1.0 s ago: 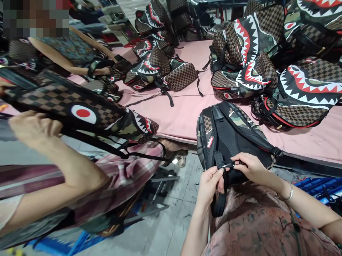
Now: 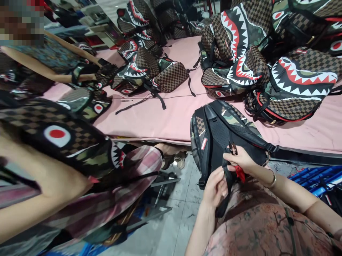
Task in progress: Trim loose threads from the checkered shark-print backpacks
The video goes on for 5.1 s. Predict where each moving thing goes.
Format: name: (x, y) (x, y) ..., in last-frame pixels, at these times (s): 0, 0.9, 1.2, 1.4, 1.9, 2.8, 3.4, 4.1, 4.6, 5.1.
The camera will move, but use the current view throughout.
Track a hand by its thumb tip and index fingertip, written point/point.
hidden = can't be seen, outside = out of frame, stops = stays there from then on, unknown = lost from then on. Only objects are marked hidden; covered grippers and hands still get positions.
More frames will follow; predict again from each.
red-handled thread snips: (237, 162) (231, 161) (231, 162) (231, 163) (230, 165) (199, 169) (209, 164) (210, 167) (219, 169) (224, 163)
left hand: (227, 173)/(230, 173) (223, 171)/(223, 167) (225, 172)/(224, 168) (226, 172)/(226, 169) (223, 174)/(223, 171) (190, 170)/(190, 164) (192, 161)/(189, 155) (199, 171)/(200, 169) (202, 167)/(203, 167) (213, 168)/(211, 167)
right hand: (222, 156)/(228, 157) (234, 162)/(232, 161) (234, 163)/(233, 162) (234, 164)/(233, 163) (234, 166)/(234, 165) (199, 163)/(198, 167) (202, 168)/(204, 165) (204, 169)/(204, 167) (207, 166)/(210, 164) (225, 163)/(224, 167)

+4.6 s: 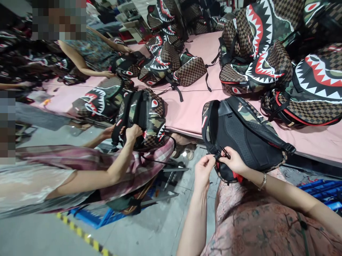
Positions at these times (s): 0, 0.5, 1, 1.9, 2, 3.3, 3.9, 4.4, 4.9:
checkered shark-print backpack: (242, 138) (242, 138) (243, 138) (242, 137) (242, 137) (239, 140) (240, 148) (236, 147) (237, 147)
red-handled thread snips: (230, 162) (237, 157) (231, 158) (247, 163) (247, 163) (257, 152) (275, 154) (266, 166) (266, 157)
left hand: (216, 158)/(216, 158) (225, 160)/(223, 160) (226, 161)/(224, 161) (222, 155)/(217, 163) (221, 155)/(216, 162) (218, 164)/(215, 164) (188, 156)/(187, 158) (245, 147)/(247, 147) (241, 147)/(242, 150)
right hand: (219, 158)/(222, 157) (238, 157)/(236, 162) (232, 159)/(231, 158) (235, 149)/(232, 155) (233, 152)/(231, 154) (248, 155)/(247, 150) (259, 149)/(260, 148) (250, 159)/(249, 151) (259, 150)/(258, 146)

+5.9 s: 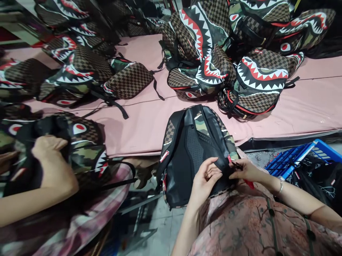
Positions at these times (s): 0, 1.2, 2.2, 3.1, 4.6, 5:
red-handled thread snips: (242, 173) (227, 161) (229, 168) (222, 154) (223, 162) (225, 163)
left hand: (222, 173)/(217, 158) (216, 166)/(215, 168) (216, 156)/(211, 163) (208, 155)/(203, 162) (217, 164)/(217, 162) (217, 162)/(217, 163)
right hand: (227, 179)/(232, 175) (227, 161)/(227, 159) (227, 166)/(228, 167) (224, 154)/(223, 154) (222, 164)/(222, 165) (221, 165)/(222, 165)

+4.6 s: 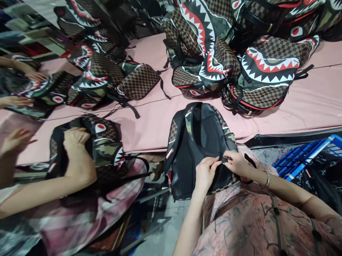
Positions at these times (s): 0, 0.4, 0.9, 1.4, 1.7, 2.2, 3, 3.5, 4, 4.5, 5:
checkered shark-print backpack: (201, 149) (202, 150) (202, 150) (202, 150) (201, 150) (201, 151) (201, 151) (201, 151) (201, 152) (200, 155) (196, 154)
red-handled thread snips: (227, 159) (229, 161) (232, 158) (247, 162) (245, 154) (246, 156) (242, 160) (238, 155) (235, 161) (245, 162) (253, 153)
left hand: (219, 161)/(220, 160) (219, 159)/(220, 160) (222, 156)/(222, 162) (228, 161)/(229, 157) (227, 157)/(226, 159) (225, 154)/(220, 159) (221, 151)/(224, 154) (231, 156)/(230, 157) (217, 154)/(219, 157) (221, 180)/(233, 172) (213, 155)/(212, 168)
right hand: (225, 162)/(225, 162) (225, 162)/(225, 163) (228, 162)/(230, 160) (240, 152)/(237, 145) (238, 156)/(236, 150) (236, 145)/(236, 152) (229, 147)/(231, 151) (232, 157)/(232, 151) (229, 165)/(235, 164) (230, 150)/(237, 155) (248, 155)/(249, 153)

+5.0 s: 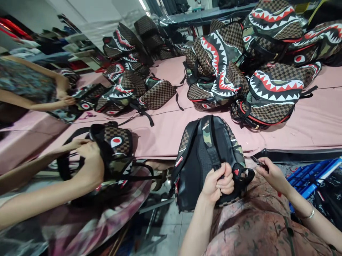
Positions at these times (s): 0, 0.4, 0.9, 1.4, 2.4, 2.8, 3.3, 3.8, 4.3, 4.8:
checkered shark-print backpack: (210, 162) (209, 162) (211, 162) (215, 163) (215, 162) (213, 164) (207, 162) (200, 119) (208, 120) (212, 114)
red-handled thread snips: (262, 166) (243, 164) (251, 157) (252, 150) (246, 161) (256, 156) (243, 148) (241, 147) (242, 141) (252, 126)
left hand: (226, 164)/(225, 176) (241, 172)/(236, 181) (241, 167)/(239, 172) (236, 165)/(235, 163) (237, 167)/(235, 163) (184, 157)/(193, 159) (171, 157)/(175, 157) unknown
right hand: (257, 168)/(258, 166) (242, 167)/(239, 163) (241, 160)/(240, 150) (248, 150)/(246, 144) (246, 162)/(244, 161) (246, 150)/(246, 142) (232, 144)/(233, 143) (236, 143)/(235, 133) (242, 145)/(237, 132) (246, 109)/(243, 106)

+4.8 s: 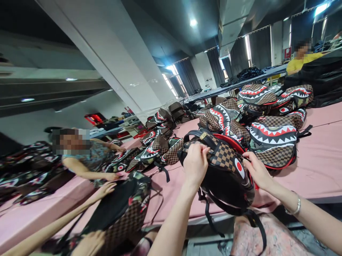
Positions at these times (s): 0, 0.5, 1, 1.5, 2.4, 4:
checkered shark-print backpack: (220, 169) (221, 170) (221, 170) (212, 171) (205, 182) (202, 186)
red-handled thread snips: (252, 174) (233, 159) (235, 160) (243, 155) (219, 162) (198, 167)
left hand: (206, 148)/(207, 151) (210, 148)/(208, 151) (188, 144)/(193, 148) (191, 177)/(191, 172) (194, 172)/(193, 165) (186, 168)/(187, 169)
right hand: (244, 161)/(242, 158) (226, 159)/(225, 157) (229, 161)/(229, 160) (236, 145)/(239, 143) (211, 165)/(213, 160) (202, 172)/(203, 167)

